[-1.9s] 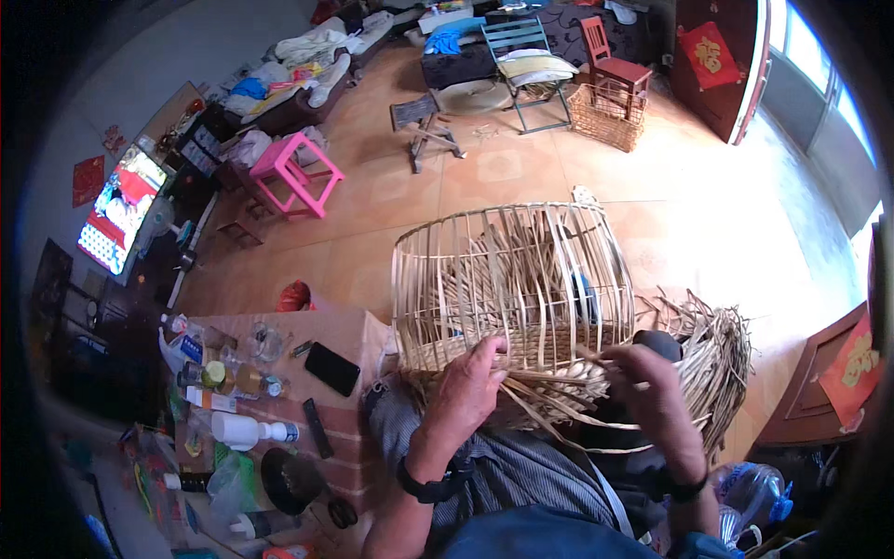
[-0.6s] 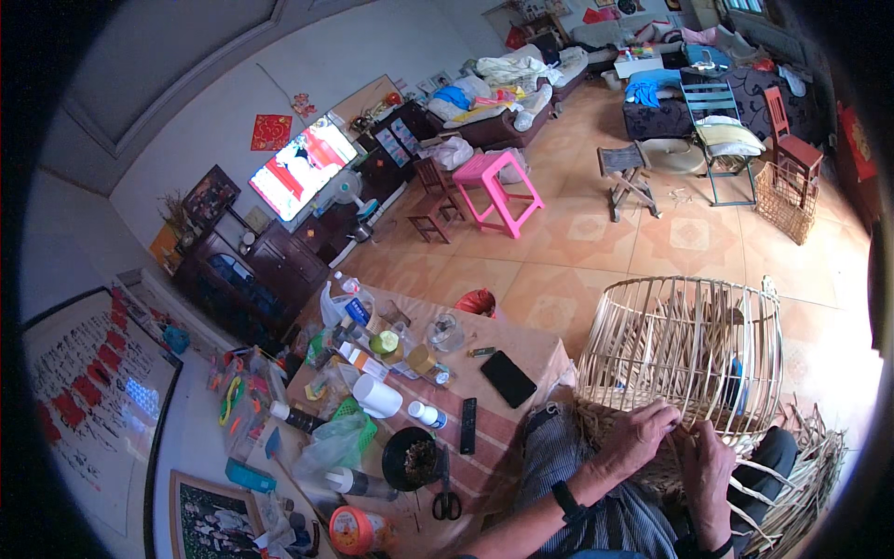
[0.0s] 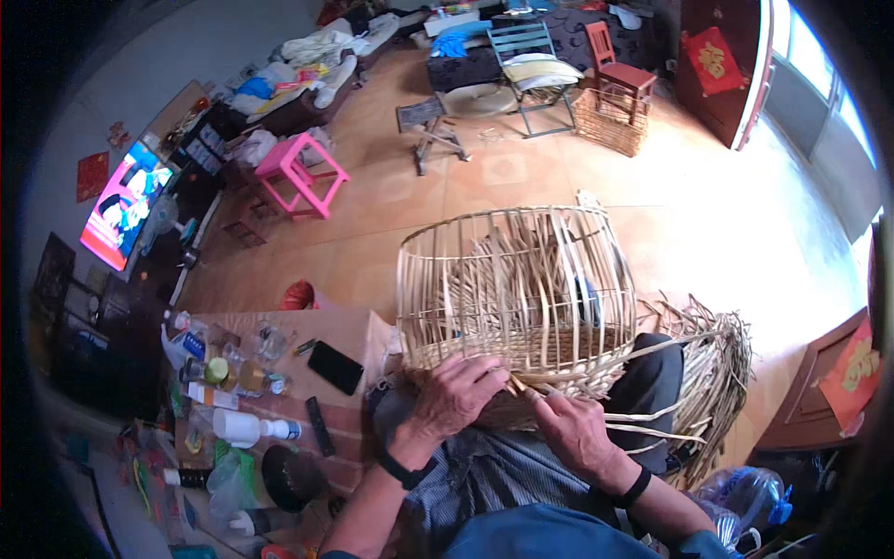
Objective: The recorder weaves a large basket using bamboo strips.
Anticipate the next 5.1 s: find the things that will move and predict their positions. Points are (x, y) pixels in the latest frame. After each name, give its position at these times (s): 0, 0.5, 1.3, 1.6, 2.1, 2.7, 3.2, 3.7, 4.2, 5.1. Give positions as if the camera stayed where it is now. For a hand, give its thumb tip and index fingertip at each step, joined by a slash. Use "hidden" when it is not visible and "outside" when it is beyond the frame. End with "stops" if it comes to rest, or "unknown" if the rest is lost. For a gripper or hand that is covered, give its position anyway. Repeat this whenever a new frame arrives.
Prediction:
large partly woven basket: (515, 310) (517, 305) (501, 309) (500, 310) (501, 307) (495, 307) (497, 306) (496, 307) (511, 311) (539, 301)
left hand: (498, 386)/(504, 375) (503, 371)/(509, 359) (516, 372)/(518, 362) (513, 371)/(517, 362) (514, 377)/(517, 360) (527, 385)/(520, 352) (530, 384)/(523, 359) (535, 369)/(527, 353) (486, 355)/(490, 350) (499, 370)/(495, 367)
right hand: (547, 420)/(536, 398) (574, 391)/(573, 374) (554, 416)/(556, 409) (512, 430)/(516, 431) (632, 352)/(614, 358) (536, 313)/(536, 318) (542, 336)/(542, 328) (566, 351)/(581, 342) (554, 401)/(560, 383) (698, 331)/(688, 349)

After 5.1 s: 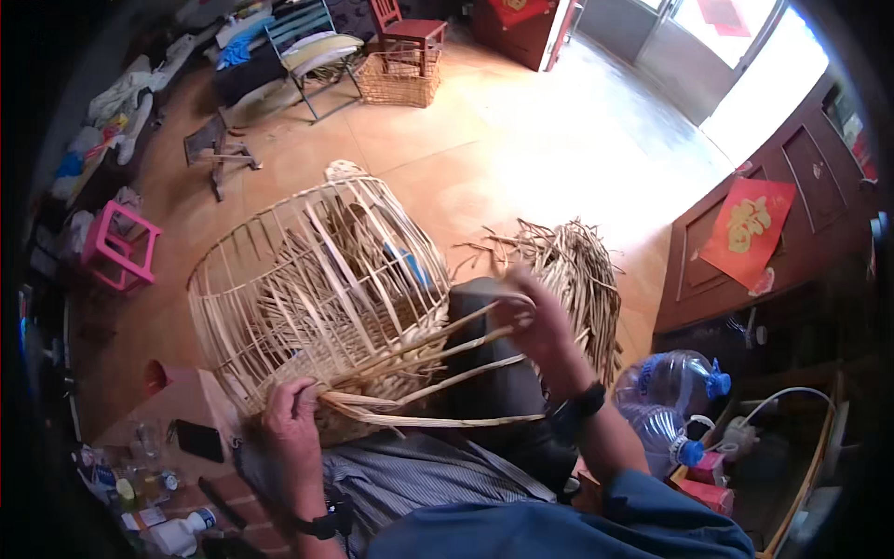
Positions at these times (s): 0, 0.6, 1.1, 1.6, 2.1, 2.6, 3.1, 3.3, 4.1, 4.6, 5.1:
large partly woven basket: (321, 300) (328, 298) (322, 302) (301, 310) (292, 322) (278, 328) (289, 323) (286, 326) (286, 323) (292, 320) (299, 319)
long dried weaving strip: hidden hidden (562, 330) (557, 325) (383, 378) (380, 390) (389, 396) (390, 401) (409, 407) (410, 408) hidden
left hand: (311, 389)/(308, 387) (301, 387)/(298, 384) (307, 389)/(307, 382) (315, 390)/(310, 372) (338, 372)/(333, 365) (340, 367)/(327, 354) (347, 378)/(344, 369) (342, 387)/(339, 378) (349, 373)/(341, 358) (348, 376)/(347, 362) (329, 381)/(336, 368)
right hand: (518, 262)/(513, 285) (533, 360)/(542, 360) (561, 345)/(566, 334) (547, 305)/(552, 300) (372, 373)/(362, 358) (362, 363)/(372, 354) (373, 370)/(374, 365) (382, 378)/(375, 368) (391, 346)/(402, 341) (424, 365)/(425, 354) (392, 413)/(387, 396)

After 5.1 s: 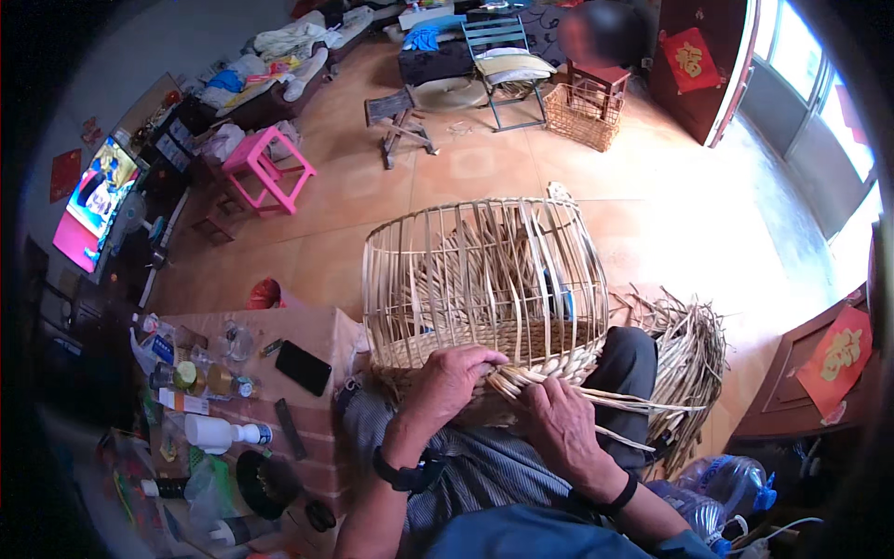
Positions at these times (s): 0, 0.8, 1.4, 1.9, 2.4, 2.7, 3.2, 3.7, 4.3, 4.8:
large partly woven basket: (485, 303) (489, 301) (467, 303) stops
left hand: (491, 366)/(502, 357) (504, 375)/(501, 358) (507, 362)/(503, 348) (510, 366)/(507, 361) (512, 363)/(504, 357) (507, 359)/(507, 350) (511, 350)/(513, 334) (518, 362)/(514, 343) (513, 362)/(508, 344) (510, 360)/(508, 349)
right hand: (527, 414)/(532, 398) (623, 336)/(569, 365) (526, 337)/(526, 332) (520, 330)/(532, 328) (528, 337)/(520, 317) (520, 336)/(525, 310) (527, 340)/(516, 319) (525, 367)/(525, 357) (537, 373)/(528, 355) (544, 388)/(540, 370)

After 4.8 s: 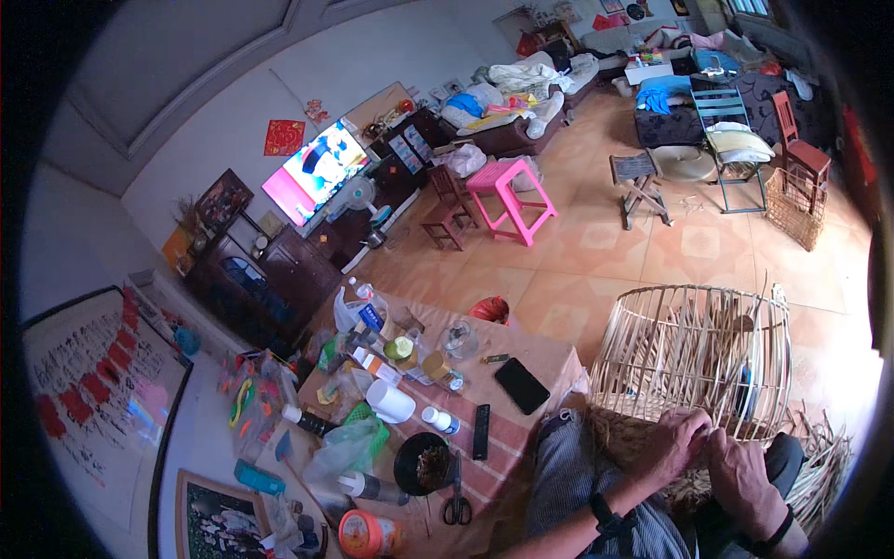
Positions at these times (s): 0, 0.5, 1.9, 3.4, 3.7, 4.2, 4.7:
large partly woven basket: (689, 375) (689, 373) (689, 375) (706, 377) (707, 377) (694, 377) (688, 376)
right hand: (714, 468)/(718, 451) (704, 498)/(713, 481) (716, 457)/(729, 448) (707, 470)/(717, 476) (697, 481)/(712, 472) (691, 474)/(693, 465) (716, 454)/(722, 441)

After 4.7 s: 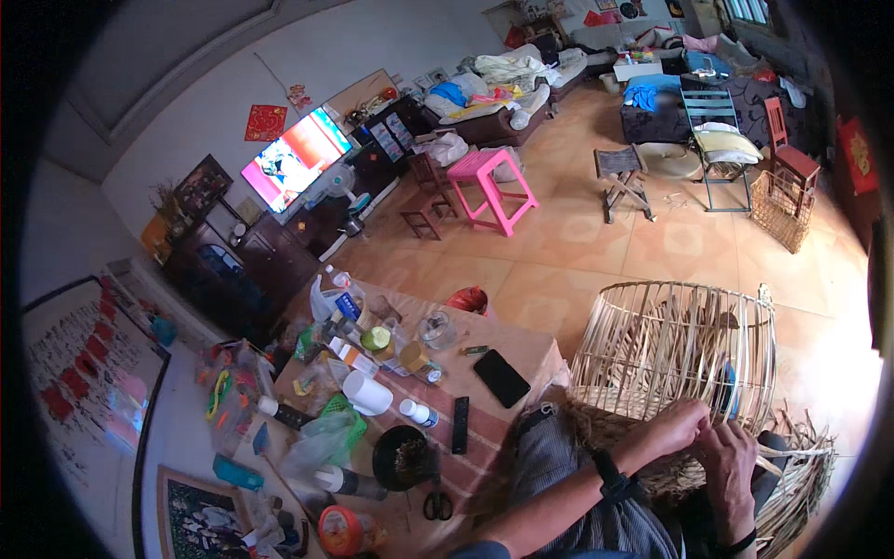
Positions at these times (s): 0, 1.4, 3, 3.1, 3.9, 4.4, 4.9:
left hand: (695, 430)/(699, 425) (692, 434)/(691, 433) (692, 416)/(690, 415) (692, 418)/(690, 417) (696, 406)/(701, 401) (705, 405)/(712, 381) (698, 408)/(704, 396)
right hand: (701, 451)/(707, 438) (703, 454)/(710, 458) (706, 450)/(708, 450) (706, 450)/(707, 448) (721, 423)/(725, 421) (718, 424)/(720, 410) (717, 415)/(723, 410)

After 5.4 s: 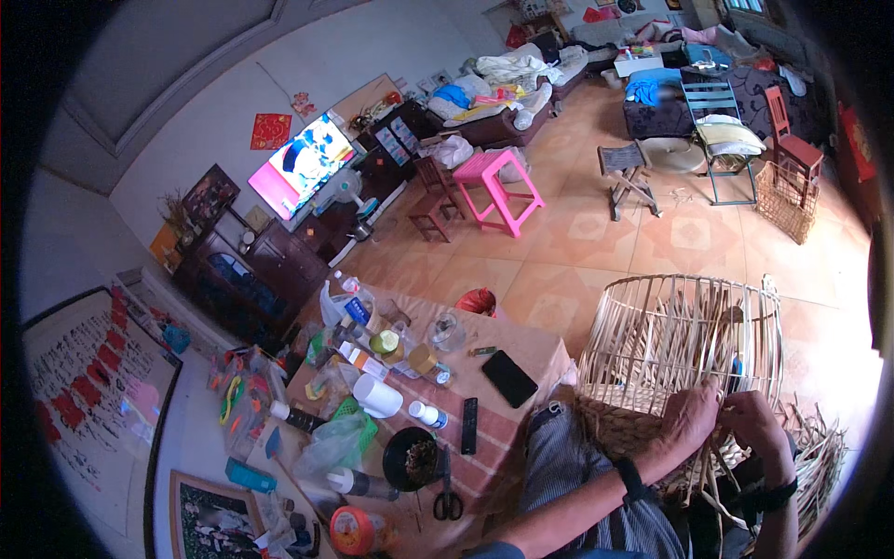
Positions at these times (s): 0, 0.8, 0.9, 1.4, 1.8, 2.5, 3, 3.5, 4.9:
left hand: (709, 397)/(705, 387) (708, 396)/(709, 387) (709, 395)/(708, 387) (702, 416)/(711, 378) (701, 413)/(712, 386) (705, 407)/(712, 387) (708, 407)/(714, 389) (709, 409)/(714, 394) (699, 436)/(709, 420)
right hand: (722, 418)/(722, 423) (723, 423)/(725, 405) (722, 423)/(725, 398) (726, 414)/(731, 408) (756, 372)/(763, 370) (756, 379)/(754, 379) (774, 379)/(762, 380) (835, 360)/(844, 331) (711, 445)/(718, 428)

